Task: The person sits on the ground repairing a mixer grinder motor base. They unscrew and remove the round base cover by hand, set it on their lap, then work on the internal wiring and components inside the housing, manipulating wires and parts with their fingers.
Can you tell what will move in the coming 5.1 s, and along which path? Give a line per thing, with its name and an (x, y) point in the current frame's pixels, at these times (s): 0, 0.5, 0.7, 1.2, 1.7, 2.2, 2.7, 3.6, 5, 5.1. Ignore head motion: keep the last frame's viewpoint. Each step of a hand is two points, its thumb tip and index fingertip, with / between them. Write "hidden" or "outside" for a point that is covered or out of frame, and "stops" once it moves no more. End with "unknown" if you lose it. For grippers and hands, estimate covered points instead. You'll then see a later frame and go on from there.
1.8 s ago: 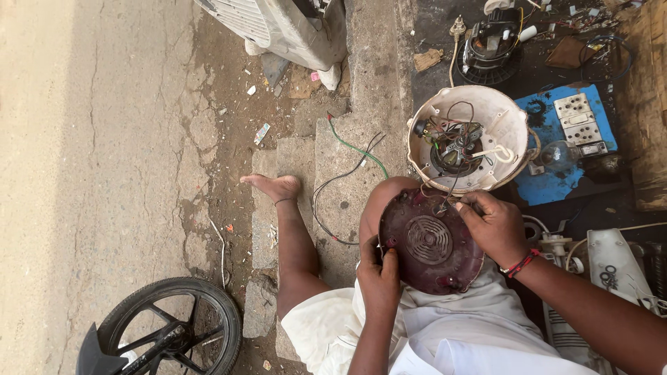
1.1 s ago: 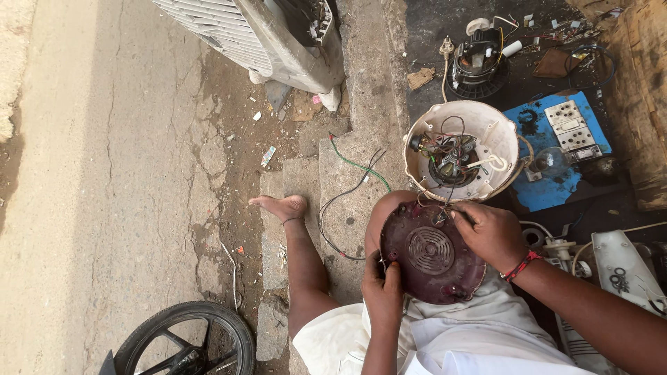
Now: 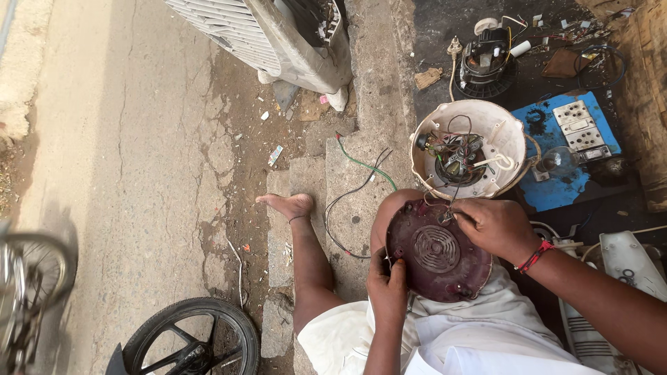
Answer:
dark-tipped test probe wire: (462, 216) (458, 216) (458, 215) (477, 220) (458, 214) stops
right hand: (454, 217)/(452, 206) (459, 221)/(453, 210) (459, 221)/(452, 209) (464, 223)/(466, 209) (445, 216)/(449, 205) (452, 212)/(450, 204) (450, 215)/(451, 205) (456, 215)/(456, 206) stops

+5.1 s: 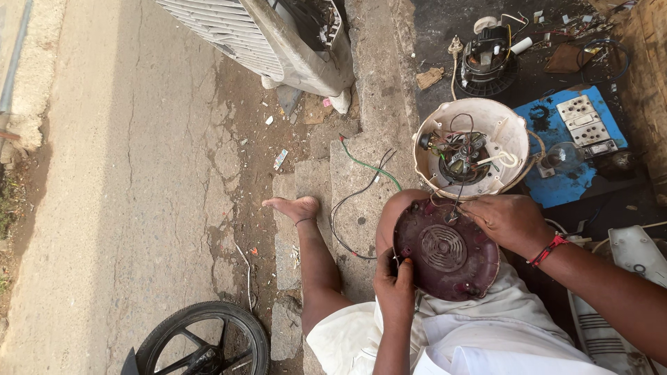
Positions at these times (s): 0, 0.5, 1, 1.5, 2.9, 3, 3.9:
dark-tipped test probe wire: (465, 211) (474, 214) (465, 210) (478, 214) (551, 183) (548, 183) (522, 153)
thin pale test lead wire: (396, 260) (397, 261) (397, 258) (393, 259) (372, 260) (369, 260) (364, 260)
left hand: (406, 260)/(403, 248) (406, 260)/(402, 248) (406, 259)/(401, 245) (404, 259)/(394, 245) (376, 256)/(370, 244) (367, 257)/(367, 247) (360, 268)/(361, 261)
right hand: (469, 216)/(464, 206) (470, 222)/(468, 200) (465, 215)/(463, 204) (475, 219)/(471, 204) (535, 183)/(537, 173) (534, 183)/(536, 174) (510, 156)/(512, 145)

